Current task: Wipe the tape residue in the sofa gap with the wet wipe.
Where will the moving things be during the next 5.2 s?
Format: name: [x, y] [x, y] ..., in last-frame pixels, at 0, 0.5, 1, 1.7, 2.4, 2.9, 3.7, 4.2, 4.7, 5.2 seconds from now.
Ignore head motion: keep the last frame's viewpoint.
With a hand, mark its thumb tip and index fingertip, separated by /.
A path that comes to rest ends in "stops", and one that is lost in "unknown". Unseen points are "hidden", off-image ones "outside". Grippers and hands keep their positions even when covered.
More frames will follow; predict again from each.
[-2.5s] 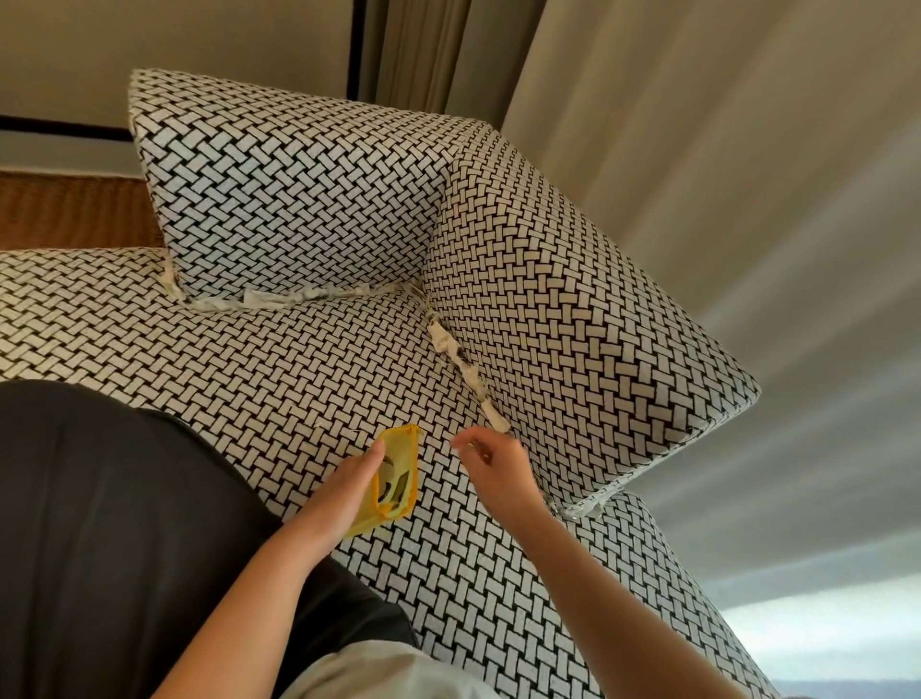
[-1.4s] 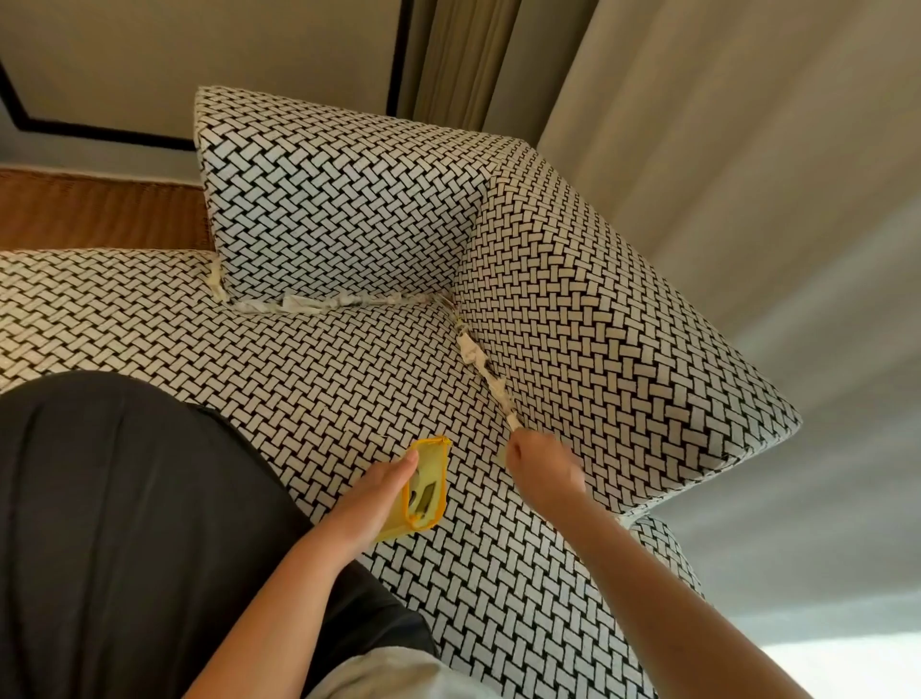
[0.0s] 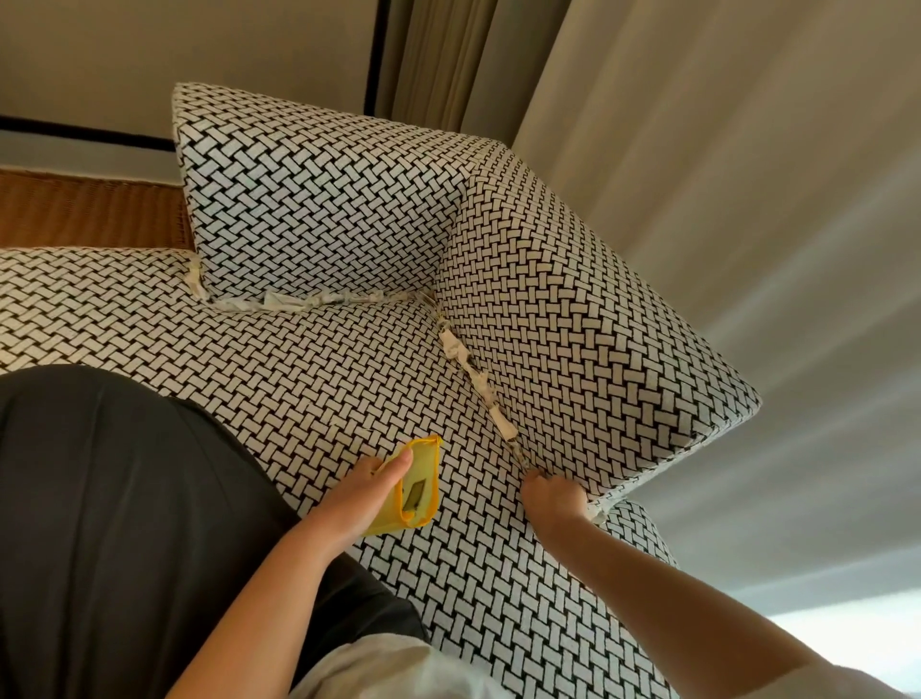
yellow zip pouch: [409, 490] [408, 488] [409, 486] [408, 489] [422, 505] [420, 509] stops
silver coin: hidden hidden hidden [564, 525] [501, 492] hidden hidden hidden hidden hidden
silver coin: hidden hidden hidden hidden hidden hidden [563, 519] [438, 499] hidden hidden
left hand: [412, 447]/[401, 468] [412, 446]/[400, 468] [411, 440]/[409, 463] [412, 445]/[403, 466] [436, 460]/[424, 486] [428, 468]/[424, 467] [432, 469]/[423, 476] [432, 468]/[449, 492] [432, 468]/[426, 479] [431, 468]/[426, 476]
right hand: [544, 501]/[543, 482] [523, 467]/[523, 454] [442, 455]/[432, 475] [559, 516]/[559, 512] [506, 496]/[499, 506] [534, 514]/[531, 515] [565, 521]/[563, 522] [457, 488]/[447, 489] [598, 535]/[608, 522] [590, 520]/[586, 526]

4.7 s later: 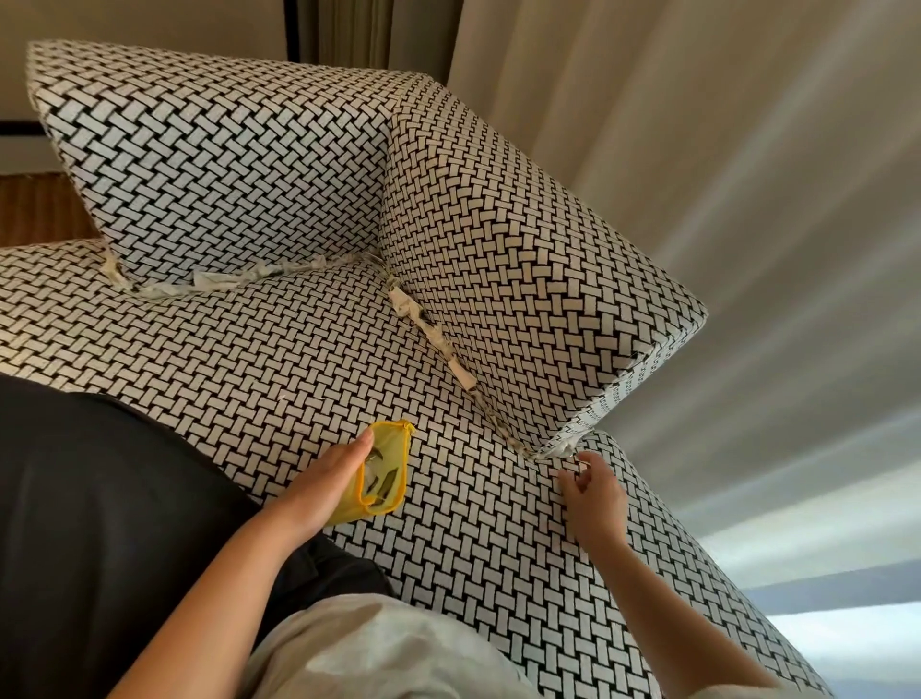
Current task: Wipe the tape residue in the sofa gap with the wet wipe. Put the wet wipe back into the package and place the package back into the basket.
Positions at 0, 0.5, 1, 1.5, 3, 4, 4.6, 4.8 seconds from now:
yellow zip pouch: [377, 473] [377, 473] [375, 473] [348, 455] outside outside outside outside
silver coin: hidden [567, 453] [419, 429] hidden hidden hidden hidden hidden
left hand: [375, 426]/[380, 439] [374, 427]/[379, 436] [373, 425]/[395, 439] [335, 390]/[363, 432] outside outside outside outside
right hand: [565, 469]/[574, 455] [557, 456]/[554, 462] [418, 424]/[411, 440] [415, 424]/[404, 408] outside outside outside outside

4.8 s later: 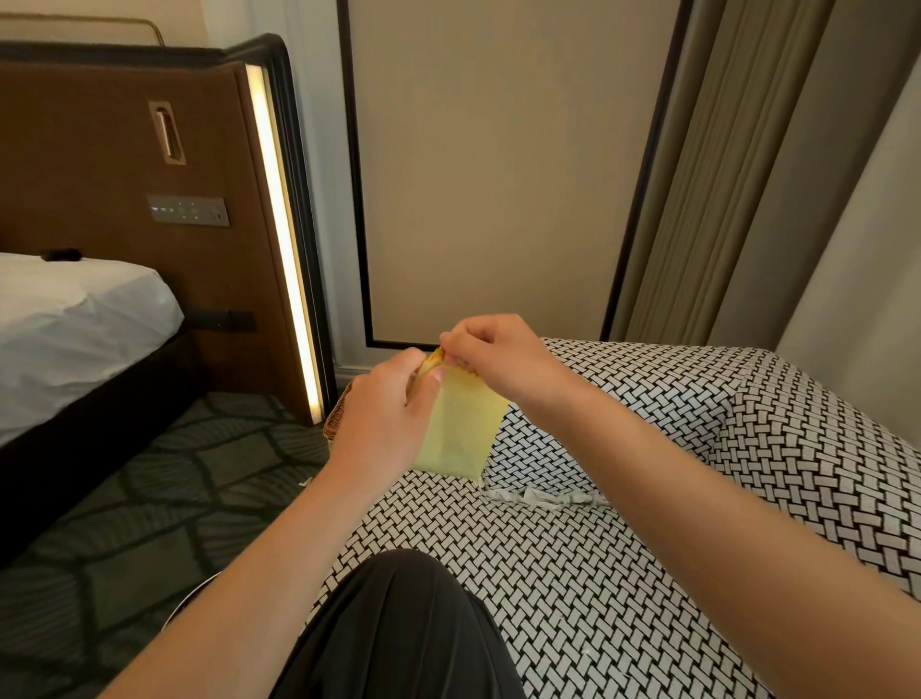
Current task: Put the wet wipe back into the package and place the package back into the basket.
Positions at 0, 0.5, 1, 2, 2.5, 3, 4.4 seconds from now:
yellow zip pouch: [458, 419] [434, 394] [439, 410] [403, 439] [397, 407] [401, 432] [413, 415]
left hand: [440, 359]/[438, 386] [392, 327]/[393, 375] [390, 347]/[411, 379] [358, 423]/[378, 439] [372, 384]/[375, 388] [384, 416]/[390, 427] [388, 418]/[392, 416]
right hand: [439, 337]/[446, 367] [496, 339]/[509, 364] [512, 340]/[504, 362] [425, 413]/[425, 417] [418, 395]/[437, 344] [409, 421]/[412, 413] [419, 421]/[421, 421]

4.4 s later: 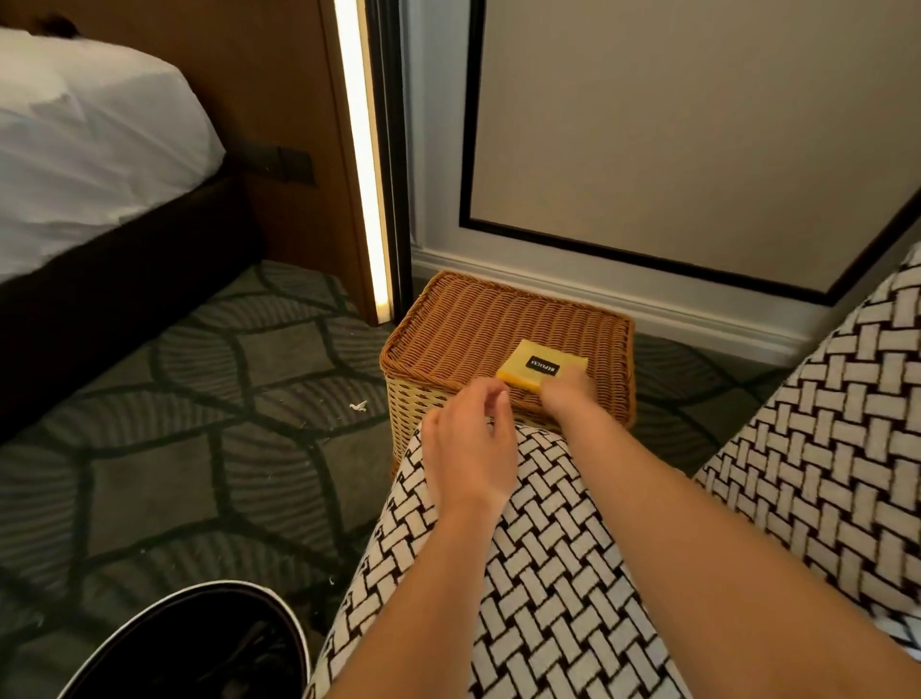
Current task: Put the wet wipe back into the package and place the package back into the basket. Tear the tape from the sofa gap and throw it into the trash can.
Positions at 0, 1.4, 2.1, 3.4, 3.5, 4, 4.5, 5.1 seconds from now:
small folded white tissue piece: hidden [787, 655] [758, 574] outside outside outside outside outside
left hand: [506, 389]/[515, 384] outside [748, 625]/[714, 552] outside outside outside unknown
right hand: [551, 379]/[551, 376] outside outside outside outside outside outside outside

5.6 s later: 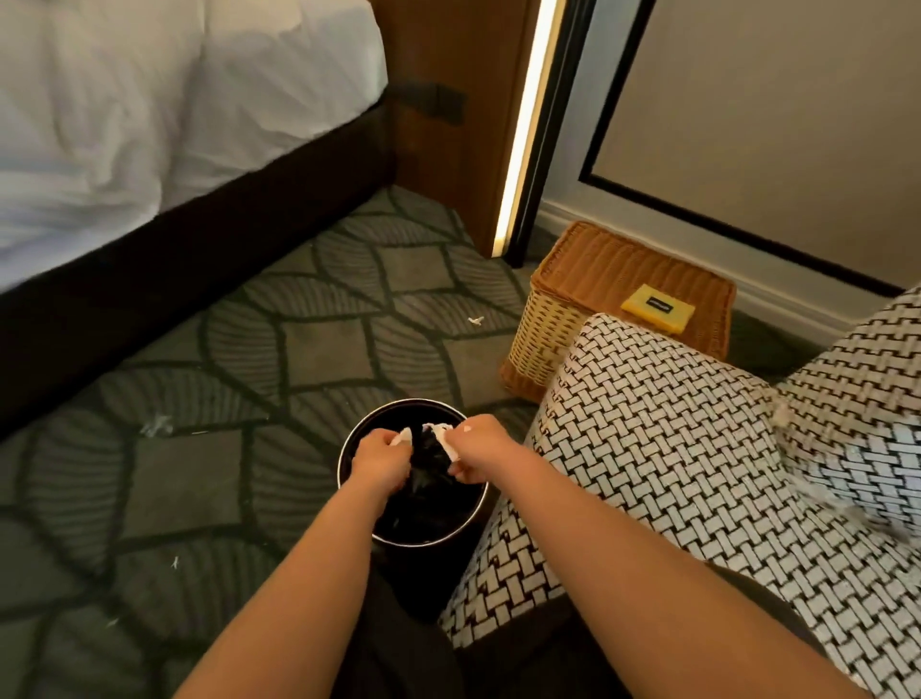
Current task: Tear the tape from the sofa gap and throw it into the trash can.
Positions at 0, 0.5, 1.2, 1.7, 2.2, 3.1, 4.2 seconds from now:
small folded white tissue piece: [403, 437] [424, 478] stops
thin twisted white tissue strip: [443, 440] [443, 469] stops
crumpled white tissue piece: [780, 412] [780, 412] [780, 412] [780, 412] [780, 412] [779, 411] [771, 391]
left hand: [406, 441]/[410, 453] [439, 435]/[443, 438] [750, 501]/[742, 506] [775, 527]/[749, 512] [757, 480]/[737, 467] [784, 412]/[786, 383] [770, 391]/[775, 389]
right hand: [443, 437]/[446, 449] [483, 432]/[467, 435] [767, 515]/[756, 500] [823, 530]/[872, 513] [813, 487]/[834, 501] [825, 492]/[826, 501] [841, 492]/[829, 496]

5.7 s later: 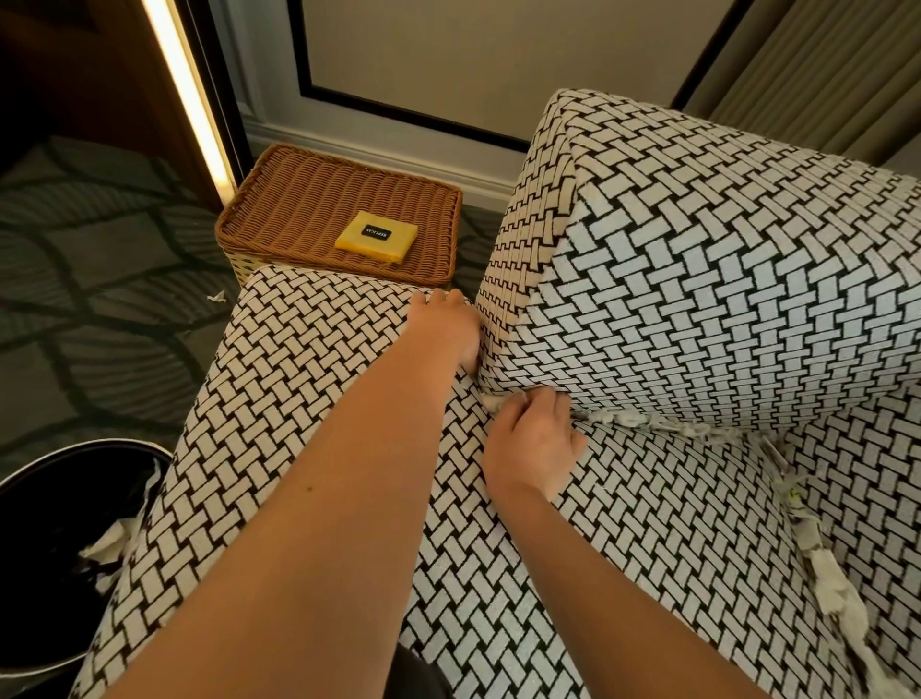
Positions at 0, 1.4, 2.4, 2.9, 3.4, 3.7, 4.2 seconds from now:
crumpled white tissue piece: hidden [463, 327] [376, 411] [337, 491] [104, 561] outside outside
ragged white tissue piece: [501, 401] [499, 400] [487, 403] [500, 428] [315, 492] [36, 524] [23, 522]
left hand: [471, 363]/[470, 312] [474, 330]/[473, 328] [378, 371]/[369, 370] [344, 410]/[349, 458] [104, 429]/[111, 506] outside outside
right hand: [524, 395]/[524, 400] [526, 395]/[526, 402] [479, 403]/[481, 424] [441, 441]/[449, 461] [326, 429]/[324, 457] [18, 471]/outside outside/[5, 494]

